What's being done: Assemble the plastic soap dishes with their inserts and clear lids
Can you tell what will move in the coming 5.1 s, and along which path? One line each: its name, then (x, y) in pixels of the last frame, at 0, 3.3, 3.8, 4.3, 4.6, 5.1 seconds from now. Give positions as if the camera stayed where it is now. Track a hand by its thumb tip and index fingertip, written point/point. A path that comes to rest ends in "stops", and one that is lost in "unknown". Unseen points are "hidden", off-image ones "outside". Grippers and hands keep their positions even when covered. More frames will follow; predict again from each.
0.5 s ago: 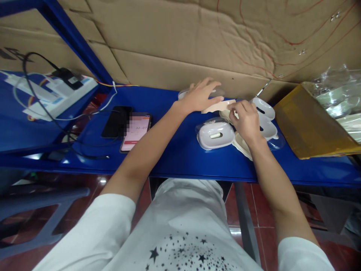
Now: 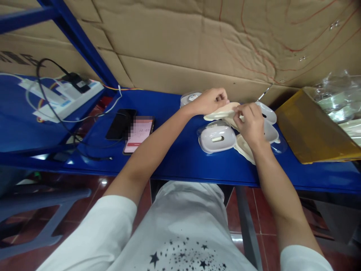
cream oval soap dish base: (244, 148) (244, 148) (244, 148) (244, 148) (244, 148) (253, 144)
cream oval soap dish base: (223, 112) (224, 112) (215, 112) (221, 116) (226, 116) (223, 110)
peach slotted soap dish insert: (221, 108) (203, 102) stops
right hand: (238, 113)/(233, 112) (240, 113)/(239, 112) (233, 117)/(230, 112) (236, 120)/(231, 114) (242, 120)/(238, 117) (244, 139)/(242, 128)

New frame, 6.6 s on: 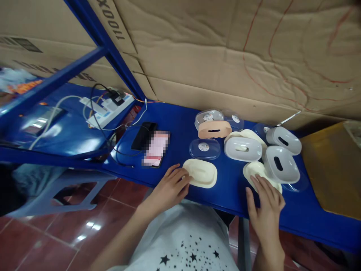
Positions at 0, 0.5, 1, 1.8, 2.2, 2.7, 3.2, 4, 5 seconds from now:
cream oval soap dish base: (200, 173) (196, 172) (200, 161) stops
cream oval soap dish base: (261, 177) (250, 187) (238, 167) (235, 169) stops
gray slotted soap dish insert: (243, 148) (243, 148) (243, 148) (237, 148) (251, 138) (249, 142) stops
peach slotted soap dish insert: (214, 129) (214, 129) (214, 129) (209, 132) (208, 132) (209, 130) (210, 129) (210, 129) (250, 123)
left hand: (187, 183)/(193, 182) (191, 183)/(195, 182) (199, 167)/(204, 158) (201, 142)/(206, 134) (202, 144)/(207, 138) (198, 141)/(205, 136) (187, 164)/(203, 153) (204, 169)/(208, 154) (202, 146)/(206, 132)
right hand: (247, 191)/(247, 178) (252, 206)/(239, 192) (248, 178)/(242, 167) (237, 156)/(233, 150) (258, 145)/(258, 139) (252, 159)/(239, 151) (254, 160)/(248, 145) (249, 162)/(239, 157) (257, 137)/(252, 134)

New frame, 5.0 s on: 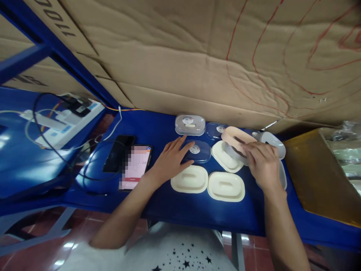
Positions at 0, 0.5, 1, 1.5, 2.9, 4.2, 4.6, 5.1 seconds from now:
gray slotted soap dish insert: (235, 151) (235, 149) (233, 151) (212, 160) (190, 176) stops
peach slotted soap dish insert: (239, 139) (245, 134) (244, 144) stops
clear lid with sticker: (196, 151) (189, 145) (186, 145) (186, 145) (186, 145) (189, 173) stops
left hand: (191, 161)/(193, 145) (180, 152)/(185, 144) (189, 161)/(194, 159) (178, 192)/(180, 169) (178, 181)/(184, 167) (181, 189)/(180, 174) (181, 190)/(178, 175) (182, 189)/(178, 177)
right hand: (246, 150)/(241, 146) (249, 155)/(240, 148) (230, 161)/(229, 149) (210, 174)/(202, 169) (201, 195)/(192, 187) (206, 192)/(192, 182) (205, 190)/(189, 183) (204, 188)/(187, 183)

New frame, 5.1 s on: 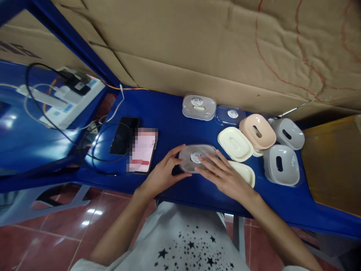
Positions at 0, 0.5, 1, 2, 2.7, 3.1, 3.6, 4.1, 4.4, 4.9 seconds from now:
cream oval soap dish base: (242, 174) (242, 174) (233, 175) (217, 173) hidden hidden hidden hidden hidden hidden
gray slotted soap dish insert: (197, 159) (198, 160) (186, 138) (184, 132) stops
gray slotted soap dish insert: (282, 165) (282, 165) (282, 165) (271, 163) (218, 172) (215, 167) (214, 166) (211, 169) (212, 167) (200, 159)
clear lid with sticker: (197, 157) (198, 159) (186, 136) (183, 130) stops
clear lid with sticker: hidden hidden hidden (293, 168) (293, 168) (293, 168) (293, 168) (286, 164) (280, 170) (271, 176)
left hand: (189, 173)/(186, 161) (190, 175)/(192, 154) (180, 155)/(184, 138) (205, 182)/(215, 172) (202, 182)/(214, 174) (204, 179)/(210, 167) (204, 180)/(209, 165) (198, 179)/(206, 171) (201, 178)/(210, 167) (185, 168)/(190, 163)
right hand: (212, 173)/(195, 168) (205, 175)/(195, 160) (230, 178)/(225, 165) (260, 183)/(265, 169) (225, 189)/(216, 180) (225, 184)/(216, 175) (224, 183)/(214, 175) (260, 174)/(268, 159) (278, 181)/(284, 168) (269, 190)/(280, 175)

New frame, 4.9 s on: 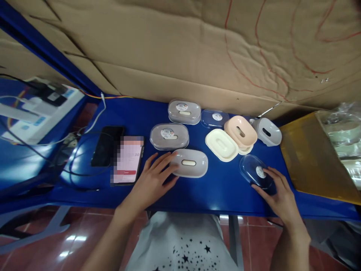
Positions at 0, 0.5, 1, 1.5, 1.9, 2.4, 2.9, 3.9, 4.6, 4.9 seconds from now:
cream oval soap dish base: (222, 145) (222, 145) (222, 145) (222, 145) (220, 143) (213, 174) (216, 176) hidden hidden hidden
cream oval soap dish base: (245, 150) (245, 150) (245, 150) (245, 150) (245, 150) (237, 142) (236, 155) (236, 161) stops
gray slotted soap dish insert: (189, 163) (185, 160) (185, 158) (185, 160) (178, 154) (173, 155) stops
gray slotted soap dish insert: (268, 132) (268, 132) (268, 132) (268, 132) (268, 132) (268, 132) (268, 132) (211, 180) (205, 180) (205, 178)
clear lid with sticker: (257, 172) (191, 161) (185, 156) (185, 158) (179, 152) (174, 154) stops
left hand: (175, 173)/(180, 168) (179, 175)/(178, 153) (178, 172)/(179, 154) (175, 172)/(175, 159) (173, 169)/(175, 159) (203, 190)/(213, 185) (204, 186)/(208, 180) (200, 193)/(205, 184) (189, 194)/(199, 188) (193, 192)/(199, 187)
right hand: (256, 185)/(264, 170) (200, 177)/(198, 161) (193, 172)/(190, 155) (193, 174)/(185, 159) (210, 165)/(209, 147) (235, 160)/(234, 148) (238, 168)/(234, 160) (217, 201)/(203, 193) (212, 199)/(199, 195) (219, 145)/(212, 133)

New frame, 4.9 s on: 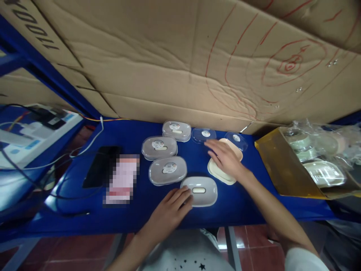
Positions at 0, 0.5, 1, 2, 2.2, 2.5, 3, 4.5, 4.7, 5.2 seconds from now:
cream oval soap dish base: (220, 172) (220, 172) (220, 172) (220, 172) (220, 172) (222, 162) (223, 178) hidden hidden hidden
gray slotted soap dish insert: (199, 191) (196, 195) (198, 196) (199, 156) (197, 152) stops
peach slotted soap dish insert: (234, 148) (234, 148) (234, 148) (234, 148) (234, 148) (234, 148) (246, 157) (213, 181) (209, 180) (206, 178)
clear lid with sticker: (204, 135) (204, 145) (198, 194) (199, 154) (198, 151) stops
clear lid with sticker: (236, 140) (236, 140) (236, 140) (236, 140) (236, 140) (236, 140) (236, 140) (238, 139) (236, 151) (207, 177)
left hand: (188, 207)/(194, 200) (185, 213)/(191, 203) (187, 210)/(187, 188) (144, 200)/(139, 187) (144, 200)/(137, 186) (165, 204)/(165, 193) (208, 205)/(215, 196) (199, 196)/(206, 189) (198, 198)/(203, 193) (200, 199)/(202, 179)
right hand: (209, 158)/(202, 148) (205, 155)/(201, 139) (201, 210)/(193, 191) (196, 166)/(200, 149) (197, 161)/(202, 143) (225, 171)/(226, 161) (243, 179)/(239, 170) (236, 151)/(241, 140) (233, 158)/(235, 149) (214, 202)/(212, 190)

